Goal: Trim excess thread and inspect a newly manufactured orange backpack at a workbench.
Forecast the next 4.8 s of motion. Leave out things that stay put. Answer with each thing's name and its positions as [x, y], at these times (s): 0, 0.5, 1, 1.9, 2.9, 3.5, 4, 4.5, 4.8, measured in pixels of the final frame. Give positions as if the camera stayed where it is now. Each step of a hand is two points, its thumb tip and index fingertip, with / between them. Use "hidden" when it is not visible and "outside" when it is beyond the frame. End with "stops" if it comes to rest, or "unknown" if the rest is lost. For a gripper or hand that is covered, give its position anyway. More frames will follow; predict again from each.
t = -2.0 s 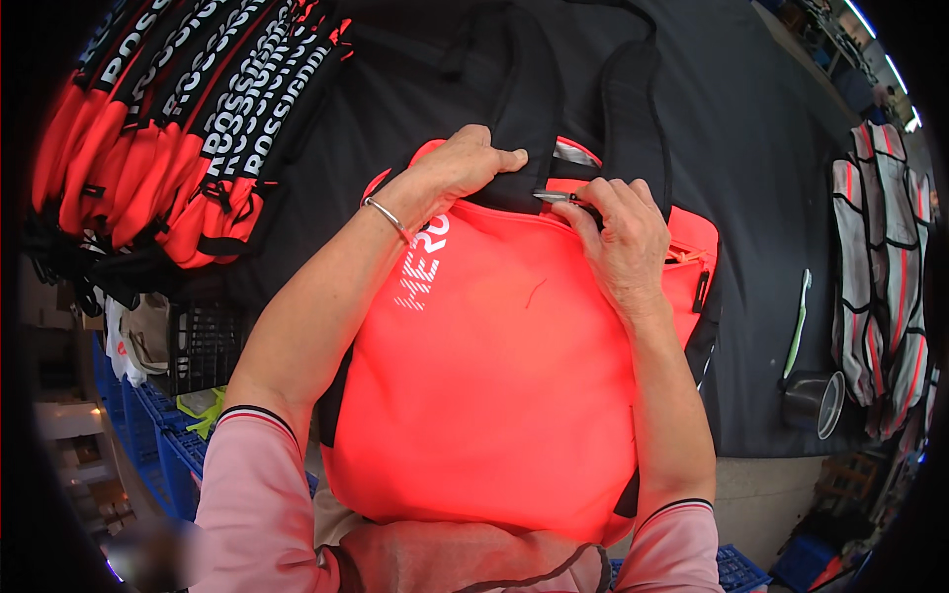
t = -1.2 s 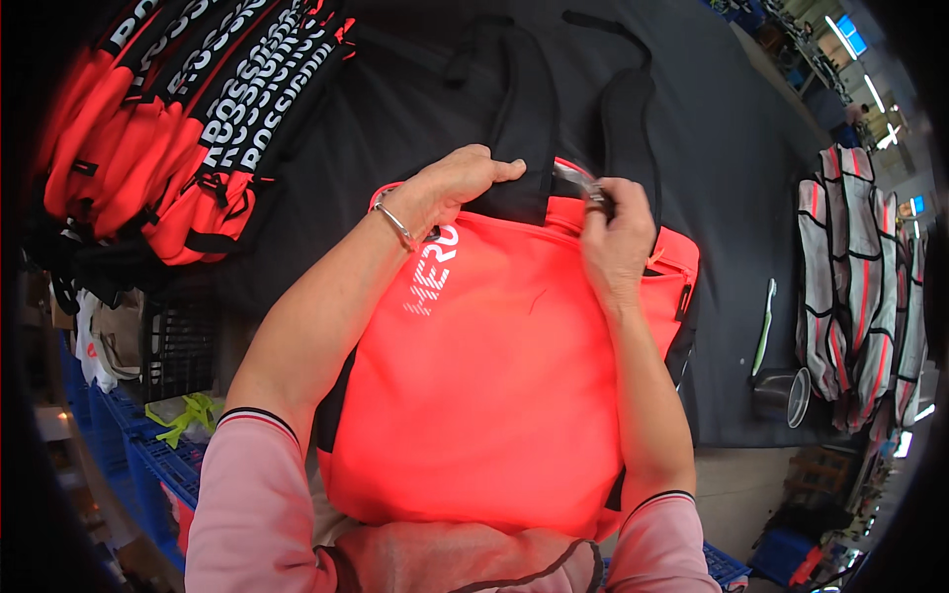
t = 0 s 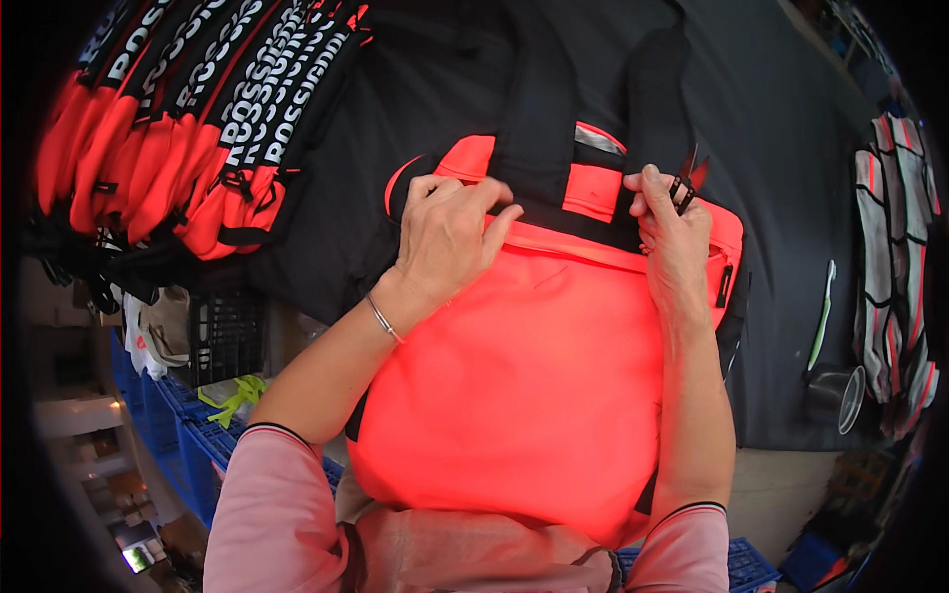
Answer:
black-handled thread snips: [687, 184] [676, 179] [664, 174] [542, 192] [522, 194] [522, 249] [712, 166] [687, 165] [718, 159]
left hand: [513, 212]/[497, 212] [508, 182]/[499, 190] [501, 188]/[501, 182] [477, 192]/[474, 186] [477, 199]/[469, 196] [452, 179]/[418, 132] [525, 249]/[544, 192] [588, 245]/[576, 194] [554, 459]/[594, 404]
right hand: [651, 167]/[631, 183] [642, 161]/[626, 179] [636, 159]/[615, 179] [533, 205]/[562, 194] [526, 192]/[546, 190] [525, 241]/[516, 223] [674, 132]/[648, 158] [666, 140]/[670, 153] [695, 133]/[680, 146]

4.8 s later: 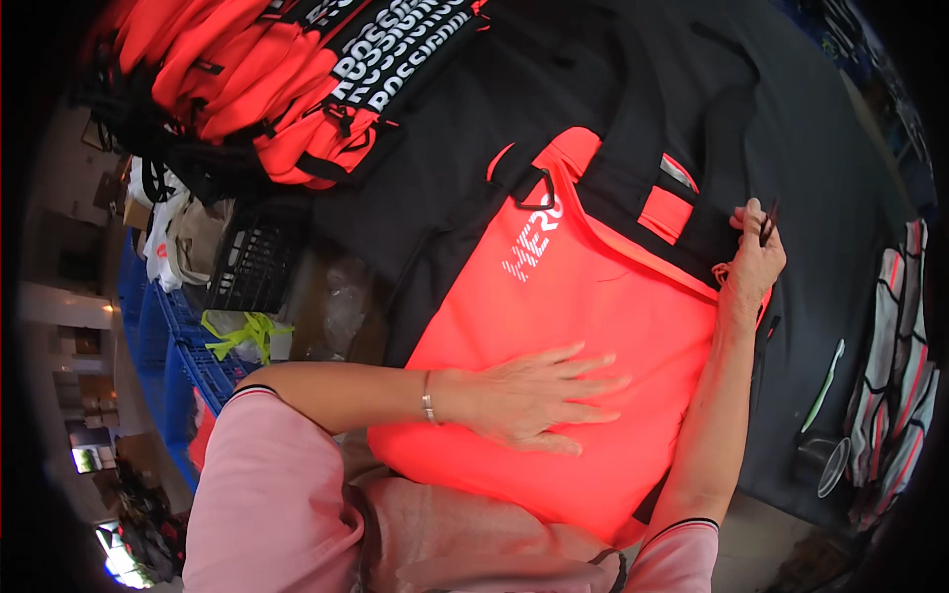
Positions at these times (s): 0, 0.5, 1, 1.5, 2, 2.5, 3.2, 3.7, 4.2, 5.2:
orange backpack with black straps: [566, 329] [550, 339] [535, 326] [523, 324] [525, 325] [524, 331] [520, 372] [526, 360] [486, 370] [484, 375]
black-handled thread snips: [768, 225] [661, 203] [552, 173] [528, 164] [531, 132] [567, 173] [658, 192] [632, 150] [458, 321] [407, 355]
left hand: [572, 455]/[620, 411] [501, 187]/[495, 157] [504, 168]/[493, 172] [497, 165]/[494, 169] [453, 225]/[451, 227] [442, 334]/[449, 291] [422, 430]/[432, 343] [439, 402]/[420, 339] [430, 398]/[414, 329] [425, 393]/[433, 351]
right hand: [756, 198]/[740, 207] [628, 196]/[622, 200] [554, 174]/[578, 177] [524, 172]/[550, 166] [513, 148]/[547, 134] [534, 185]/[563, 172] [618, 183]/[618, 190] [598, 142]/[598, 148] [441, 333]/[460, 283] [413, 363]/[420, 348]

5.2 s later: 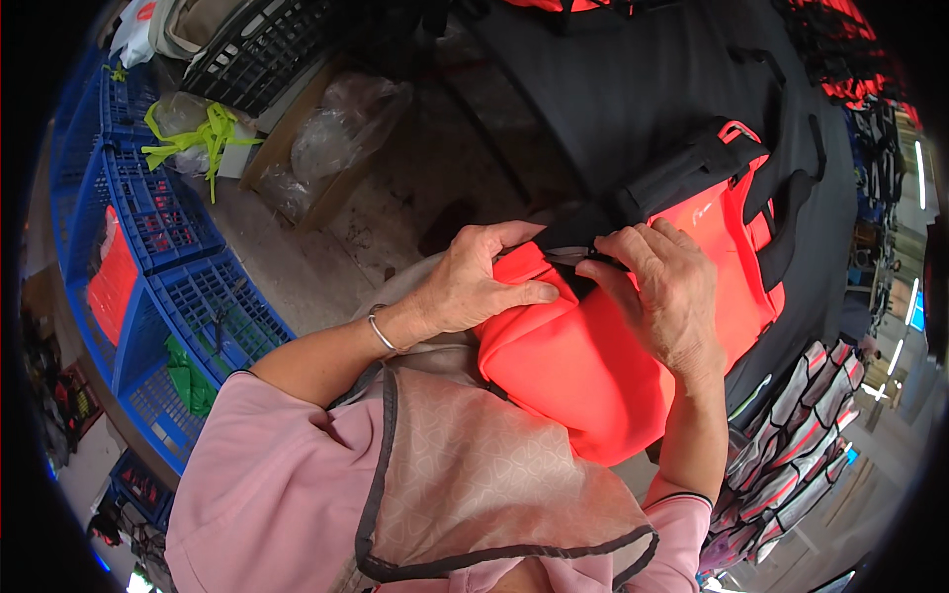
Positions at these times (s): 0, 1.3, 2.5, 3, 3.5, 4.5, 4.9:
orange backpack with black straps: [626, 296] [634, 306] [664, 278] [661, 279] [658, 271] [669, 274] [667, 268]
black-handled thread snips: [584, 254] [570, 247] [664, 237] [673, 247] [563, 251] [584, 241] [589, 209]
left hand: [554, 294]/[542, 241] [552, 307]/[550, 251] [620, 140]/[616, 144] [615, 169]/[593, 156] [554, 154]/[550, 166] [619, 141]/[602, 126] [615, 115]/[603, 128]
right hand: [588, 265]/[615, 256] [597, 250]/[609, 231] [645, 208]/[647, 218] [652, 219]/[652, 235] [555, 235]/[577, 198] [574, 223]/[602, 184] [585, 196]/[626, 161]

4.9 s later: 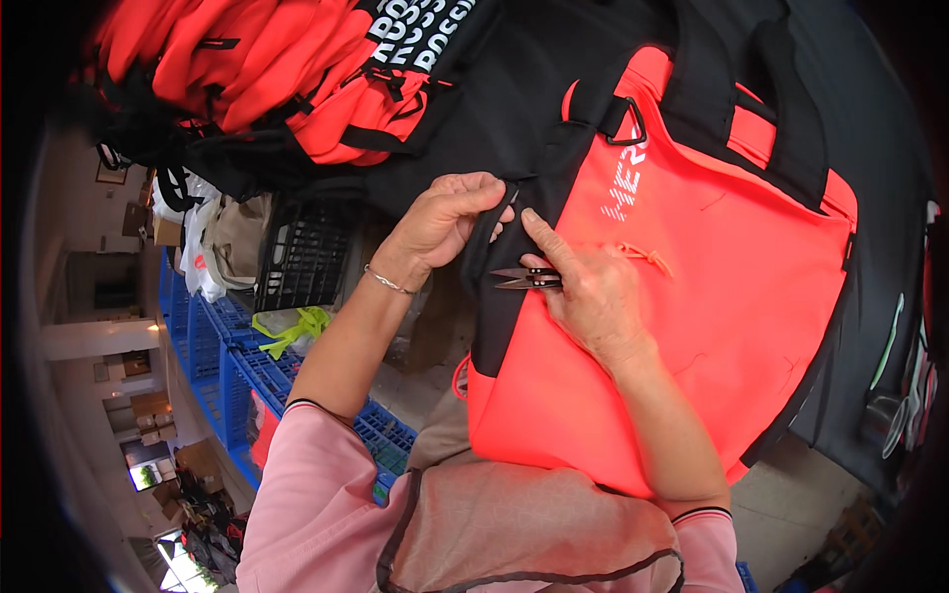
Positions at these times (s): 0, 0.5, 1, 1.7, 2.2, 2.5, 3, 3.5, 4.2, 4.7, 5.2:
orange backpack with black straps: [664, 279] [676, 282] [671, 285] [685, 297] [668, 277] [675, 277] [662, 269] [681, 284] [711, 355] [728, 353] [703, 322]
black-handled thread snips: [531, 277] [539, 280] [854, 315] [870, 306] [826, 199] [867, 195] [814, 93] [832, 128] [863, 340] [784, 362] [777, 392]
left hand: [496, 180]/[500, 197] [493, 259]/[484, 237] [520, 153]/[535, 108] [749, 315]/[749, 284] [735, 400]/[748, 386] [709, 312]/[747, 254] [704, 126]/[707, 105] [714, 112]/[703, 114] [764, 389]/[787, 345] [708, 397]/[730, 334] [706, 394]/[719, 362]
right hand: [532, 264]/[527, 213] [533, 267]/[537, 222] [844, 289]/[830, 280] [857, 283]/[844, 279] [821, 190]/[821, 184] [858, 172]/[841, 181] [797, 90]/[798, 114] [809, 118]/[809, 134] [843, 304]/[831, 337] [752, 350]/[751, 345] [781, 412]/[783, 379]

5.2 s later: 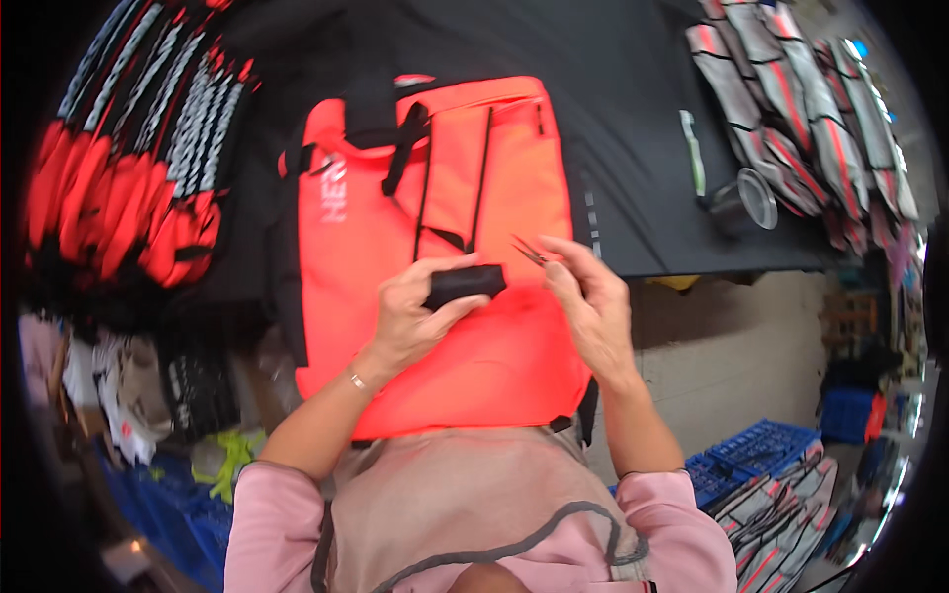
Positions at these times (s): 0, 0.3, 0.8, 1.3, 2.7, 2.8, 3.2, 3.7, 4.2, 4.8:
orange backpack with black straps: [433, 252] [425, 258] [425, 257] [423, 263] [424, 277] stops
black-handled thread snips: [537, 255] [521, 290] [522, 299] [541, 304] [526, 376] [525, 376] [514, 375] [506, 376] [514, 360] [520, 314]
left hand: [479, 299]/[472, 270] [478, 304]/[480, 275] [480, 316]/[487, 298] [476, 346]/[480, 325] [467, 395]/[464, 373] [470, 396]/[463, 375] [472, 395]/[463, 386] [474, 394]/[454, 404] [481, 393]/[462, 402] [496, 421]/[471, 412]
right hand: [548, 265]/[541, 244] [521, 301]/[530, 285] [521, 306]/[529, 296] [535, 309]/[540, 305] [512, 396]/[537, 353] [517, 394]/[538, 359] [513, 389]/[531, 364] [509, 388]/[524, 365] [505, 377]/[516, 357] [487, 326]/[508, 269]

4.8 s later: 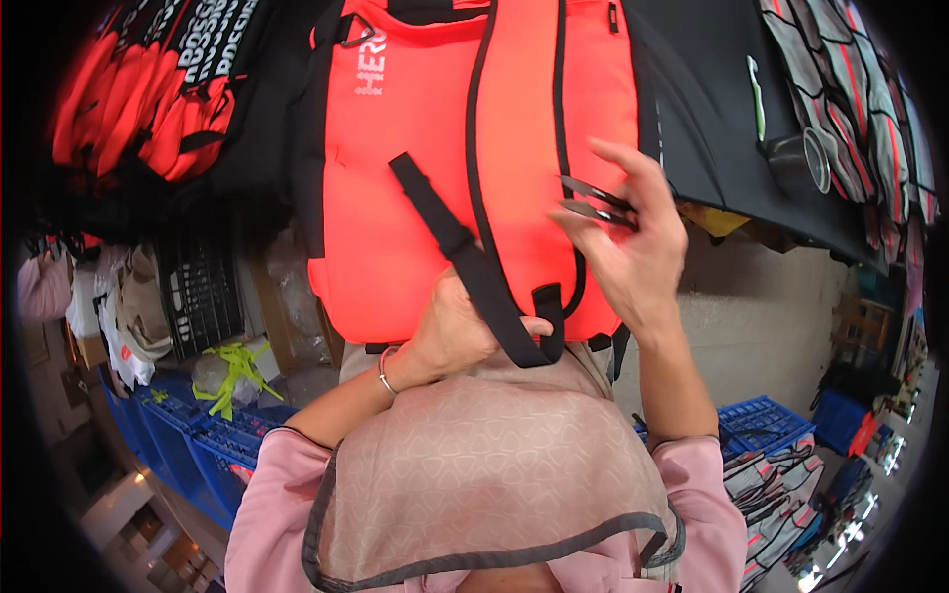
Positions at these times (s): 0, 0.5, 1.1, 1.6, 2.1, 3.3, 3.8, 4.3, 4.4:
black-handled thread snips: [598, 203] [603, 184] [603, 279] [597, 278] [618, 258] [609, 266] [607, 262] [603, 256] [604, 249]
left hand: [541, 331]/[513, 318] [506, 266]/[504, 279] [513, 256]/[514, 270] [512, 257]/[511, 270] [533, 264]/[551, 249] [530, 262]/[550, 241] [530, 259]/[551, 238] [539, 262]/[545, 241] [539, 260]/[545, 233]
right hand: [555, 212]/[591, 150] [574, 202]/[585, 170] [594, 293]/[627, 273] [591, 291]/[622, 273] [606, 267]/[615, 254] [598, 281]/[627, 265] [594, 279]/[622, 261] [593, 273]/[618, 256] [592, 264]/[615, 249]

